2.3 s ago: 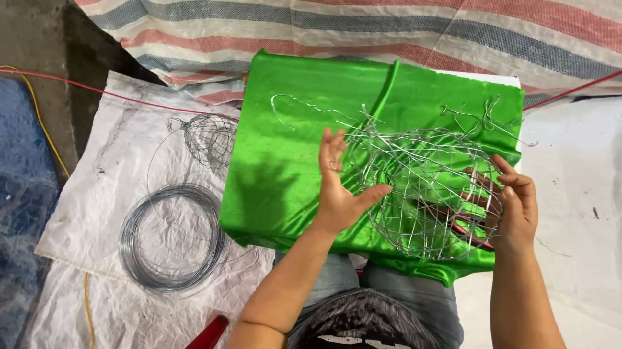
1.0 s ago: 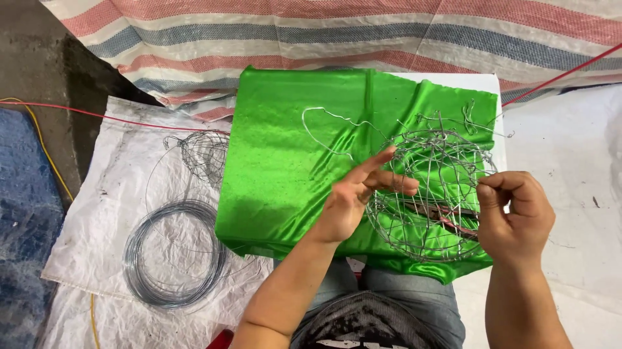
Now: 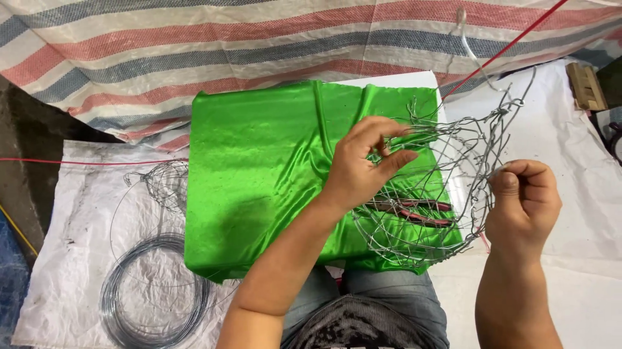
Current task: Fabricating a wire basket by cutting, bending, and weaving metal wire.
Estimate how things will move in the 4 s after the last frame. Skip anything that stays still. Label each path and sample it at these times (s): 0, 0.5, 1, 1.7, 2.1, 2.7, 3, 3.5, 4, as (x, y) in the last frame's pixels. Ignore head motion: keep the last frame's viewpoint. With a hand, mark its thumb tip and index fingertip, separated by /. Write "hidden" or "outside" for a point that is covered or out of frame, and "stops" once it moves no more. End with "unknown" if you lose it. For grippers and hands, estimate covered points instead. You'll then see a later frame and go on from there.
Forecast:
large woven wire basket: (428, 192) (408, 202) (327, 202) (285, 188) (290, 191) (254, 186) (251, 185) (258, 196) (277, 218)
red and black pliers: (406, 208) (406, 208) (396, 205) (428, 199) (422, 235) (389, 221) (392, 219) (382, 221) (380, 214)
left hand: (416, 158)/(411, 133) (416, 168)/(411, 133) (284, 140)/(274, 126) (259, 153)/(247, 139) (287, 167)/(275, 157) (288, 179)/(301, 175) (290, 181)/(303, 180) (286, 182)/(309, 181) (308, 193)/(322, 190)
right hand: (505, 174)/(510, 172) (477, 177)/(480, 171) (406, 210)/(408, 191) (424, 207)/(427, 205) (423, 243)/(392, 204) (397, 241)/(374, 241) (399, 238)/(384, 240) (385, 240)/(373, 234) (385, 233)/(373, 231)

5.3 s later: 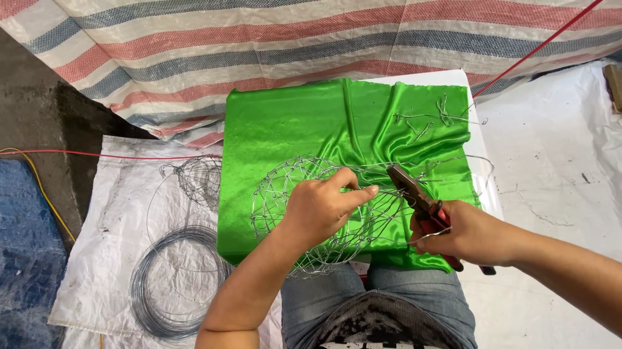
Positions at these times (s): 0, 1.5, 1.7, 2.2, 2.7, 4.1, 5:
large woven wire basket: (316, 213) (314, 210) (323, 207) (326, 210) (316, 217) (327, 251) (326, 181)
red and black pliers: (430, 209) (417, 188) (417, 193) (394, 204) stops
left hand: (350, 192)/(372, 189) (273, 152)/(267, 146) (248, 147)/(245, 145) (265, 152)/(261, 149) (262, 160)/(259, 155) (288, 183)/(285, 175) (312, 192)/(305, 192)
right hand: (420, 250)/(421, 246) (416, 201)/(419, 182) (408, 204)/(410, 177) (364, 198)/(354, 188) (349, 198)/(345, 192) (327, 207)/(316, 200) (332, 101)/(327, 95)

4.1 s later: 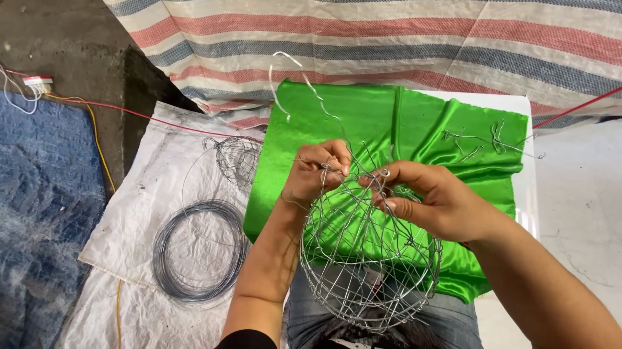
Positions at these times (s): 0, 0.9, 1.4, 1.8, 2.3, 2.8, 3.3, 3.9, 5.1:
large woven wire basket: (369, 247) (378, 181) (381, 184) (385, 183) (389, 185) (386, 191) (394, 177) (404, 152) (402, 164)
left hand: (339, 177)/(338, 169) (365, 188)/(356, 187) (377, 169)/(363, 187) (383, 168)/(374, 178) (386, 177)/(368, 192) (382, 182)/(363, 204) (383, 207)/(373, 219) (370, 229)/(363, 234) (362, 230)/(361, 226)
right hand: (381, 204)/(372, 195) (398, 107)/(394, 100) (405, 104)/(399, 99) (406, 109)/(402, 103) (411, 114)/(405, 107) (407, 110)/(401, 105) (434, 94)/(431, 87) (454, 109)/(461, 101) (453, 111)/(447, 115)

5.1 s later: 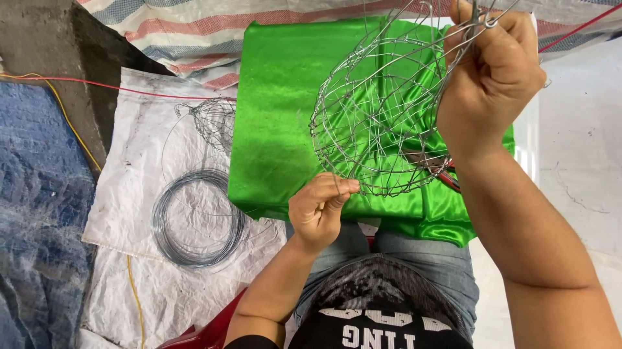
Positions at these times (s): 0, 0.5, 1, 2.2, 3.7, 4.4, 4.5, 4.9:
large woven wire basket: (391, 111) (393, 103) (399, 100) (413, 111) (420, 101) (407, 93) (409, 87) (423, 75)
left hand: (350, 192)/(349, 189) (365, 173)/(364, 159) (375, 184)/(354, 170) (355, 190)/(356, 172) (381, 208)/(384, 213) (366, 240)/(366, 241) (367, 213)/(380, 210) (380, 220)/(385, 229)
right hand: (454, 31)/(446, 38) (452, 17)/(452, 38) (474, 4)/(473, 5) outside/(491, 11) (543, 5)/(542, 3) (476, 1)/outside (482, 3)/outside outside

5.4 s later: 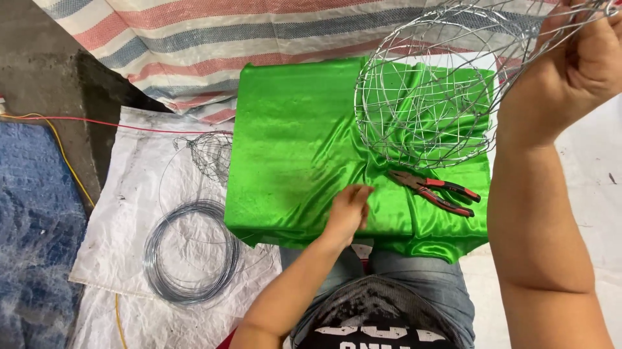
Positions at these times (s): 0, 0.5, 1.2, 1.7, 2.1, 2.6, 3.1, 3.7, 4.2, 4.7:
large woven wire basket: (432, 87) (424, 98) (385, 112) (342, 110) (338, 112) (330, 109) (326, 102) (335, 89) (343, 91) (356, 79)
left hand: (365, 191)/(374, 192) (380, 179)/(381, 150) (348, 170)/(348, 149) (334, 169)/(322, 149) (333, 168)/(319, 151) (323, 163)/(314, 152) (321, 163)/(308, 145) (320, 155)/(310, 140) (324, 148)/(315, 135) (319, 136)/(312, 128)
right hand: (556, 15)/(545, 22) (541, 27)/(539, 11) (468, 58)/(494, 6) (380, 155)/(369, 141) (353, 136)/(359, 143) (371, 139)/(363, 132) (352, 156)/(352, 177) (347, 168)/(363, 192) (352, 178)/(355, 178) (348, 192)/(350, 198)

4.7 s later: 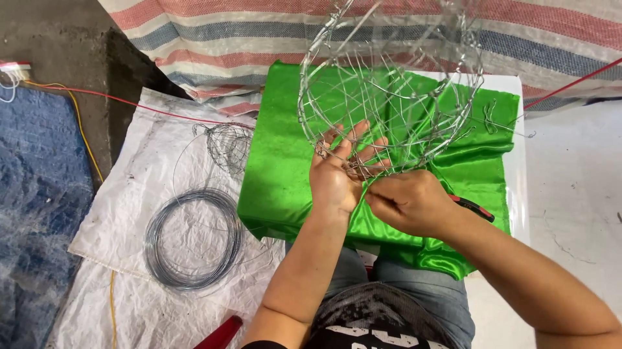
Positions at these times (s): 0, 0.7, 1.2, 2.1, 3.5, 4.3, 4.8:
large woven wire basket: (389, 87) (380, 93) (387, 101) (408, 125) (361, 122) (358, 143) (362, 143)
left hand: (344, 139)/(338, 130) (343, 144)/(339, 135) (350, 151)/(346, 141) (355, 158)/(357, 151) (342, 173)/(336, 165) (329, 168)/(327, 160) (347, 147)/(360, 150)
right hand: (369, 192)/(371, 199) (370, 187)/(370, 185) (377, 205)/(388, 205) (396, 254)/(382, 249) (394, 182)/(393, 170) (379, 156)/(386, 153) (378, 159)/(406, 127)

